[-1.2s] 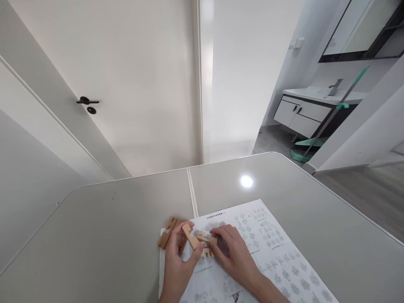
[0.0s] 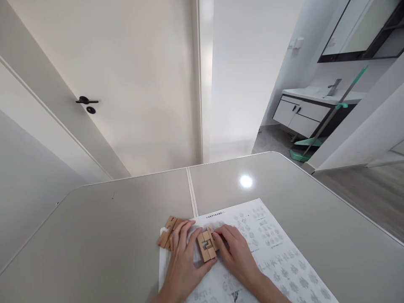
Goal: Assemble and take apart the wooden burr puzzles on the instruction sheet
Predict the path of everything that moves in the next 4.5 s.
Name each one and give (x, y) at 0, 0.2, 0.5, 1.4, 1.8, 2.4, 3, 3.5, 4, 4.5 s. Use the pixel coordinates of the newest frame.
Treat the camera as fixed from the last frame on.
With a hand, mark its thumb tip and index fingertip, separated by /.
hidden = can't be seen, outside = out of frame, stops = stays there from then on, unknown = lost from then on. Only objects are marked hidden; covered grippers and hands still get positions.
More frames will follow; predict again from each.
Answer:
light notched wooden block: (203, 247) (194, 243) (190, 238) stops
light notched wooden block: (209, 245) (201, 242) (195, 238) stops
light notched wooden block: (213, 239) (208, 241) (202, 238) stops
left hand: (209, 255)/(204, 231) (202, 253)/(196, 225) (192, 243)/(185, 219) (162, 223)/(165, 217) (164, 224)/(166, 217) (164, 224)/(166, 217) (164, 224)/(166, 218) (164, 224)/(166, 218) (162, 225)/(166, 218) (161, 227)/(162, 217)
right hand: (217, 234)/(213, 240) (215, 241)/(209, 242) (211, 252)/(201, 243) (217, 242)/(209, 246) stops

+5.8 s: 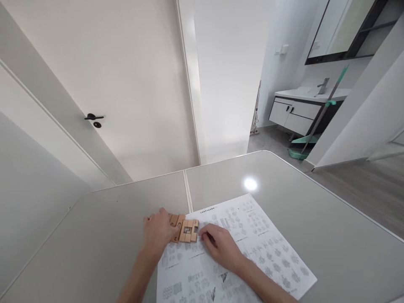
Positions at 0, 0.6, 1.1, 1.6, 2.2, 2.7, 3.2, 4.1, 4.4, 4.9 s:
dark flat wooden piece with notch: hidden hidden (162, 258) (173, 272) hidden hidden (178, 268) (184, 248) (183, 249) (186, 246)
dark flat wooden piece with notch: (173, 224) (168, 231) (170, 269) (188, 281) (178, 289) stops
dark flat wooden piece with closed slot: (179, 228) (172, 237) (174, 276) (192, 287) (193, 291) (184, 281) (195, 242) (195, 232) (192, 235) (195, 233)
left hand: (175, 226)/(168, 221) (168, 235)/(162, 230) (169, 270)/(162, 264) (180, 273)/(177, 263) unknown
right hand: (207, 235)/(201, 240) (207, 236)/(201, 239) (207, 237)/(201, 241) (201, 253)/(198, 254) outside/(195, 282) (186, 291)/(202, 275) (198, 241)/(198, 251) (202, 241)/(191, 224) (200, 247)/(191, 226) (200, 250)/(191, 226)

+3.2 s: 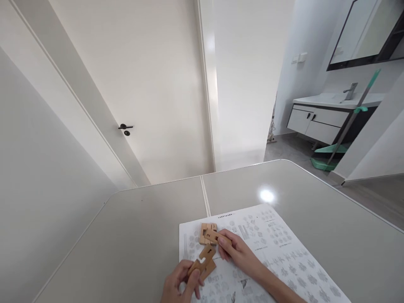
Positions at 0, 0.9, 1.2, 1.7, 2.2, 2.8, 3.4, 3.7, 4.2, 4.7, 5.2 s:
dark flat wooden piece with notch: (202, 260) (206, 243) (206, 244) (209, 241) (219, 233) (220, 233) (225, 229) (217, 228) (186, 234) (187, 237) (203, 252)
dark flat wooden piece with notch: (206, 270) (206, 270) (206, 270) (206, 270) (206, 270) (206, 270) (206, 270) (205, 270) (203, 271) (204, 275) (227, 228)
dark flat wooden piece with closed slot: (217, 238) (216, 229) (214, 232) (217, 229) (219, 229) (219, 229) (224, 227) (217, 228) (187, 233) (187, 236) (202, 252)
left hand: (197, 267)/(199, 278) (206, 246)/(206, 256) (205, 247)/(206, 256) (210, 240)/(212, 249) (219, 234)/(224, 240) (220, 234)/(224, 236) (229, 236)/(230, 234) (219, 234)/(220, 232) (186, 238)/(189, 240) (185, 240)/(189, 242) (197, 252)/(198, 261)
right hand: (220, 237)/(219, 248) (224, 238)/(213, 222) (222, 243)/(213, 223) (222, 245)/(213, 223) (227, 238)/(217, 220) (228, 240)/(218, 223) (234, 234)/(224, 224) (229, 239)/(221, 226) (212, 274)/(204, 266) (213, 274)/(209, 275) (232, 230)/(226, 225)

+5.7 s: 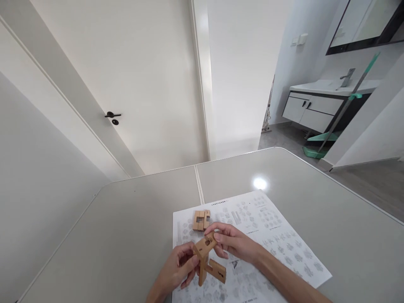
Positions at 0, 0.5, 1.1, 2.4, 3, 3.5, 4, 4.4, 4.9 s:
dark flat wooden piece with notch: (206, 263) (207, 267) (210, 266) (201, 300) (199, 268) (199, 251) (244, 191) (248, 191) (249, 191)
dark flat wooden piece with notch: (207, 244) (208, 248) (205, 264) (204, 297) (196, 264) (197, 249) (244, 191) (248, 191) (249, 191)
dark flat wooden piece with closed slot: (203, 265) (204, 269) (206, 260) (202, 292) (200, 262) (202, 247) (244, 191) (248, 191) (249, 191)
left hand: (199, 258)/(199, 263) (200, 260)/(199, 265) (201, 258)/(200, 265) (187, 239)/(187, 251) (193, 247)/(193, 260) (184, 233)/(192, 233) (183, 229)/(188, 229) (185, 230)/(189, 231) (186, 231)/(191, 232)
right hand: (214, 236)/(207, 238) (213, 237)/(207, 240) (210, 250)/(208, 253) (211, 287)/(209, 291) (205, 262)/(209, 267) (210, 250)/(212, 259) (241, 194)/(242, 197) (246, 192)/(246, 195) (241, 192)/(242, 199)

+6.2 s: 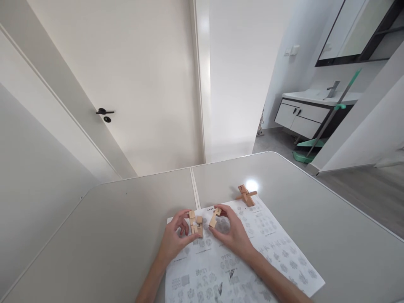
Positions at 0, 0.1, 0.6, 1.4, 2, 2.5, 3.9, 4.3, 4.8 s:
light notched wooden block: (193, 222) (193, 221) (194, 221) (201, 224) (203, 228) (206, 232) (206, 240) stops
light notched wooden block: (215, 218) (213, 219) (215, 230) (210, 223) (202, 223) (205, 225) (204, 232) stops
left hand: (198, 234)/(191, 211) (199, 232)/(191, 210) (199, 231)/(192, 210) (206, 234)/(198, 213) (209, 239)/(202, 217) (212, 245)/(205, 221) (202, 228)/(205, 232) (210, 246)/(207, 230) (214, 256)/(210, 229)
right hand: (212, 226)/(215, 208) (211, 228)/(214, 210) (207, 234)/(212, 231) (211, 224)/(208, 224) (209, 224)/(209, 224) (210, 222)/(217, 234) (208, 225)/(218, 245) stops

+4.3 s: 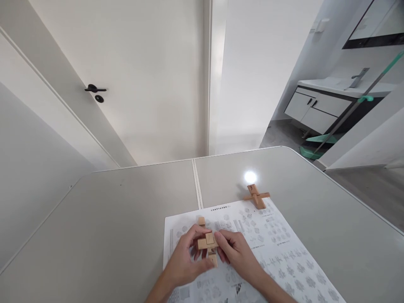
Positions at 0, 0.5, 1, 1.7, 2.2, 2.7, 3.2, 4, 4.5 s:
light notched wooden block: (211, 250) (212, 252) (186, 222) (200, 232) (207, 240) (209, 250) (213, 259) (209, 251) (230, 209)
light notched wooden block: (201, 225) (201, 225) (201, 225) (211, 233) (213, 237) (216, 245) (214, 257) (210, 250) (230, 209)
light notched wooden block: (208, 243) (209, 244) (184, 219) (198, 225) (205, 234) (207, 243) (213, 250) (207, 249) (231, 206)
left hand: (217, 263)/(212, 239) (220, 273)/(215, 238) (194, 228)/(185, 214) (209, 242)/(199, 218) (213, 254)/(209, 225) (214, 266)/(215, 233) (221, 280)/(220, 239) (219, 274)/(216, 234) (195, 226)/(195, 215)
right hand: (215, 232)/(224, 258) (215, 233)/(223, 259) (212, 245)/(207, 236) (216, 239)/(214, 230) (216, 243)/(211, 236) (218, 257)/(212, 239) (218, 262)/(212, 244) (215, 242)/(228, 259) (233, 210)/(231, 222)

